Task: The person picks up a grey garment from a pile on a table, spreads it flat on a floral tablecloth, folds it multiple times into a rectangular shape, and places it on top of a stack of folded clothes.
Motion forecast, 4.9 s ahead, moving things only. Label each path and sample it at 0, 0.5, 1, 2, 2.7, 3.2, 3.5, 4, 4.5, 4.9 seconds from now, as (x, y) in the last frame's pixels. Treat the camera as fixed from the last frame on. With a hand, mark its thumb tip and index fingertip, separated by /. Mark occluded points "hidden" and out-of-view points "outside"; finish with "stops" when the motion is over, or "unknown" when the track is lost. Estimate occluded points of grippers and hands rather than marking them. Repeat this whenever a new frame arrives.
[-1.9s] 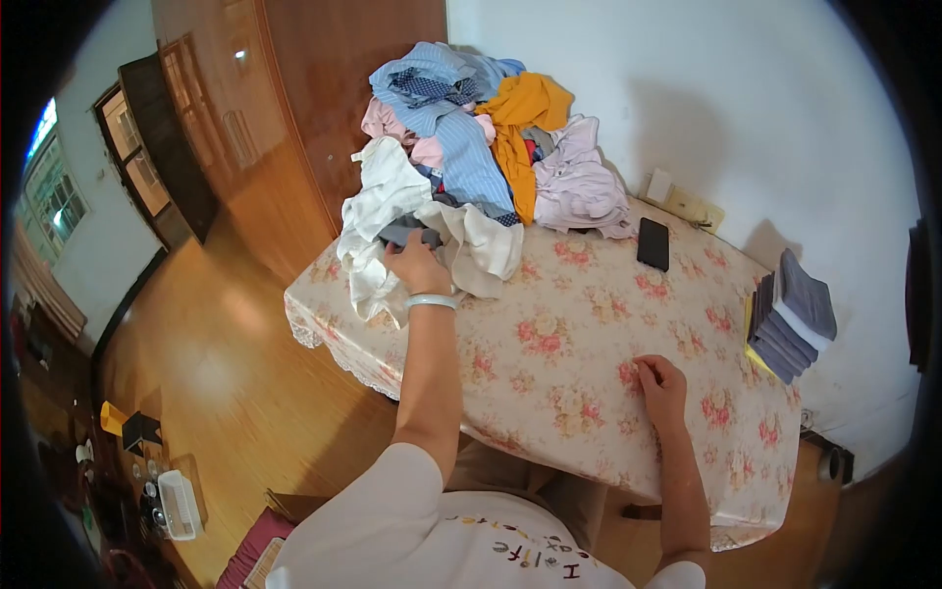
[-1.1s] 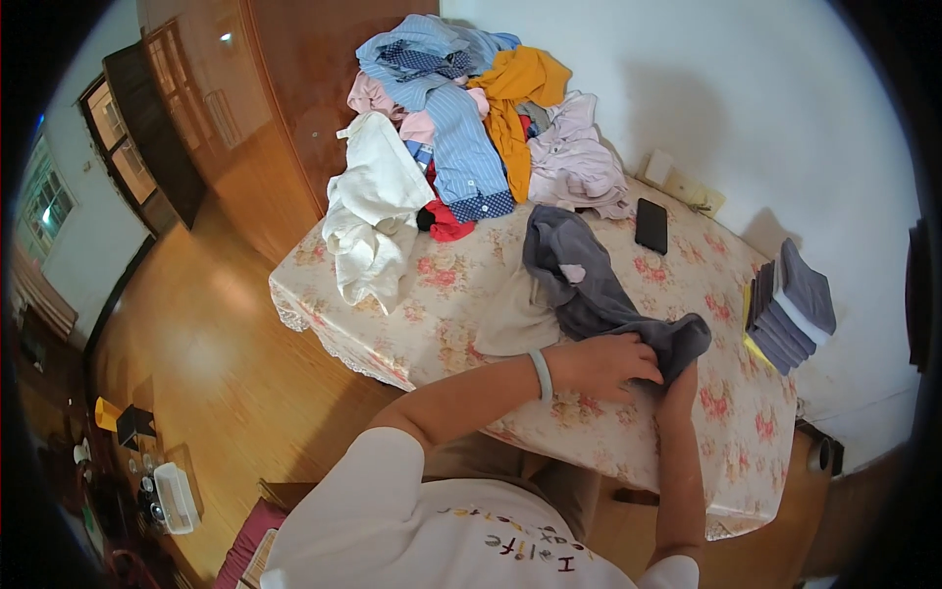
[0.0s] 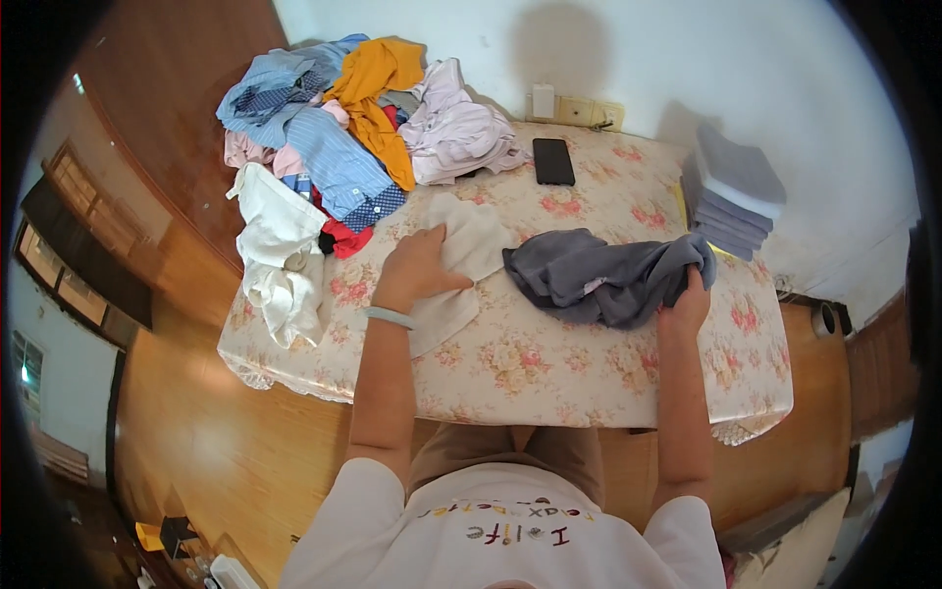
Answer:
grey towel with pink lettering: (606, 277) (609, 279) (608, 275) (605, 274) (536, 299) (542, 275) (563, 284) (561, 281) (536, 267) (535, 267)
cream white cloth: (449, 265) (391, 188) (298, 251) stops
left hand: (459, 271)/(440, 236) (381, 199)/(366, 195) (462, 218)/(447, 204) (499, 234)/(500, 214) (456, 215)/(463, 209) (448, 210)/(457, 207) (463, 218)/(467, 220) (462, 214)/(460, 232) (404, 199)/(420, 214) (410, 197)/(420, 219)
right hand: (698, 265)/(695, 257) (693, 266)/(685, 255) (690, 263)/(682, 250) (716, 266)/(696, 243) (539, 359)/(539, 318) (600, 291)/(597, 281) (673, 259)/(665, 250) (524, 378)/(522, 349) (602, 311)/(627, 309) (618, 305)/(625, 282)

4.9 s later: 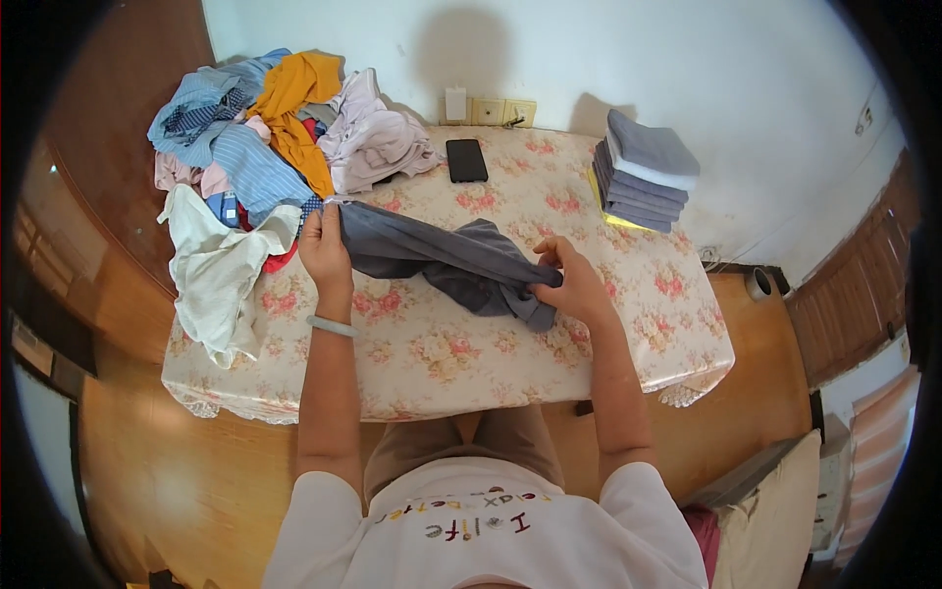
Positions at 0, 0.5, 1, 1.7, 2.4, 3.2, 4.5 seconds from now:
grey towel with pink lettering: (453, 258) (498, 240) (483, 211) (481, 251) (540, 168) (501, 315) (466, 326)
left hand: (329, 204)/(340, 224) (328, 181)/(336, 185) (238, 101)/(250, 116) (233, 116)/(230, 141) (232, 178)/(239, 171) (271, 376)/(277, 369) (334, 236)/(326, 227)
right hand: (538, 285)/(543, 262) (647, 225)/(645, 210) (684, 197)/(684, 194) (701, 239)/(698, 223) (761, 249)/(759, 233) (708, 373)/(703, 361) (663, 256)/(665, 255)

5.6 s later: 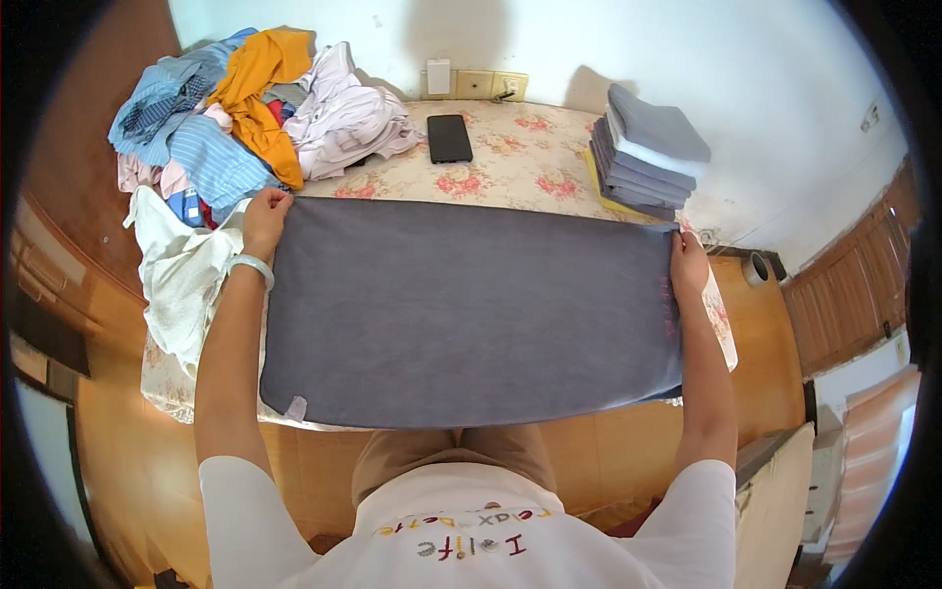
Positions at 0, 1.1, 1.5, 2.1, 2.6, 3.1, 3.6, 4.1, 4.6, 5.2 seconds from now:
left hand: (290, 198)/(286, 199) (424, 259)/(402, 218) (336, 234)/(314, 205) (543, 301)/(529, 252) (321, 272)/(302, 237) (452, 268)/(429, 228) (367, 237)/(344, 205) (352, 235)/(328, 206) stops
right hand: (676, 233)/(678, 239) (510, 274)/(523, 240) (631, 244)/(650, 228) (639, 247)/(656, 230) (641, 246)/(658, 230) (641, 247)/(658, 230) (638, 246)/(654, 231) (593, 236)/(613, 216) (505, 265)/(515, 228) (608, 255)/(631, 230)

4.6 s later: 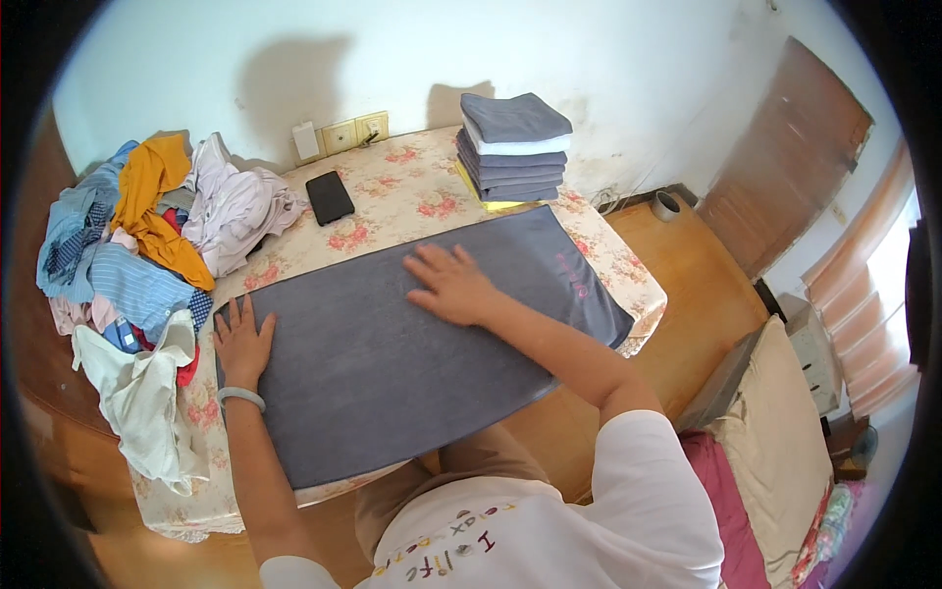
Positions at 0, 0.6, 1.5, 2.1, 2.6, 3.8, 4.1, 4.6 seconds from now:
right hand: (415, 296)/(413, 260) (507, 251)/(522, 221) (569, 306)/(587, 270) (523, 262)/(528, 232) (501, 244)/(516, 221) (508, 231)/(521, 209) stops

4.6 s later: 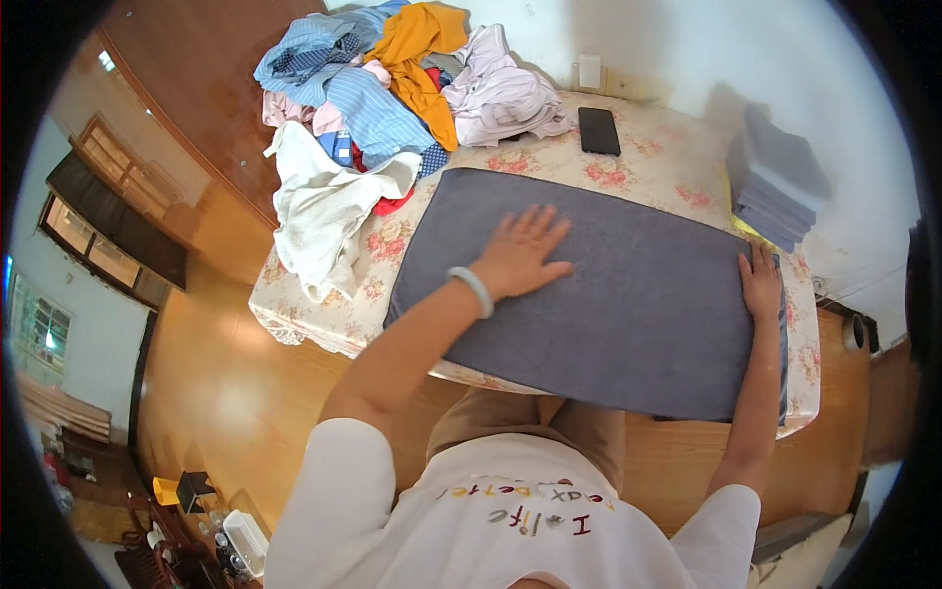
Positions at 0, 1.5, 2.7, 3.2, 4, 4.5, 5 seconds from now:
grey towel with pink lettering: (586, 292) (580, 286) (595, 307) (609, 307) (603, 284) (587, 278) (586, 287)
left hand: (565, 268)/(563, 223) (387, 351)/(384, 334) (357, 332)/(351, 331) (370, 315)/(364, 320) (532, 299)/(530, 295) (534, 312)/(534, 306) (544, 314)/(546, 307)
right hand: (741, 257)/(755, 240) (712, 259)/(728, 232) (785, 425)/(780, 425) (781, 398)/(773, 403) (570, 305)/(579, 300) (559, 318)/(563, 310) (569, 323)/(574, 313)

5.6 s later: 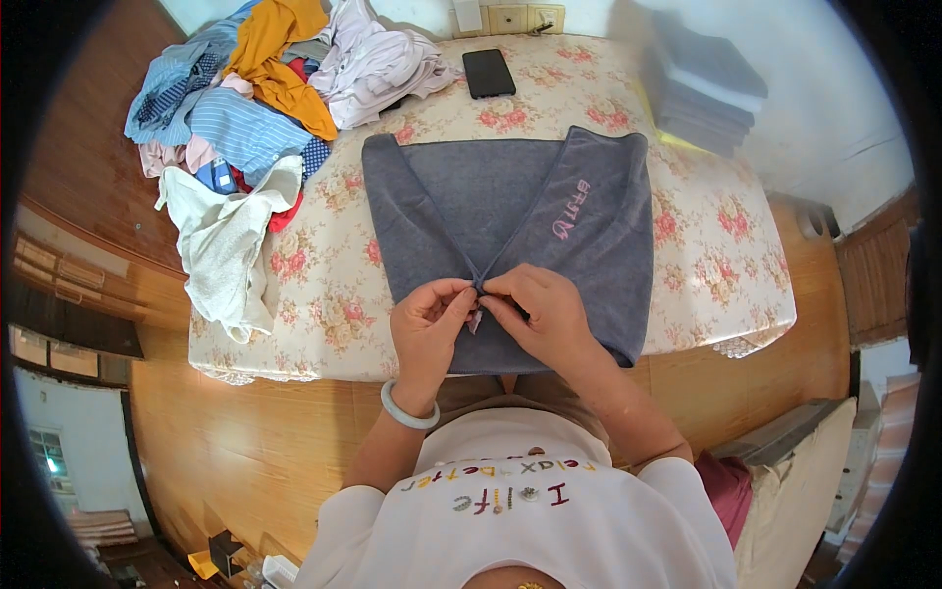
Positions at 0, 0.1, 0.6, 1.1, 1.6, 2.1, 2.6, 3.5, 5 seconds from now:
grey towel with pink lettering: (511, 246) (511, 247) (510, 241) (516, 247) (518, 250) (514, 253) (513, 248) (515, 359) (492, 294)
left hand: (468, 295)/(470, 284) (468, 293)/(470, 284) (474, 300)/(469, 288) (472, 320)/(468, 312) (466, 360)/(461, 353) (463, 362)/(460, 352) (464, 359)/(460, 349) (115, 307)/(96, 291) (362, 221)/(362, 220)
right hand: (490, 302)/(495, 291) (490, 303)/(495, 292) (502, 305)/(492, 294) (534, 278)/(523, 267) (542, 150)/(541, 146) (486, 152)/(483, 145) (479, 129)/(477, 120) (847, 198)/(851, 187) (592, 222)/(597, 208)

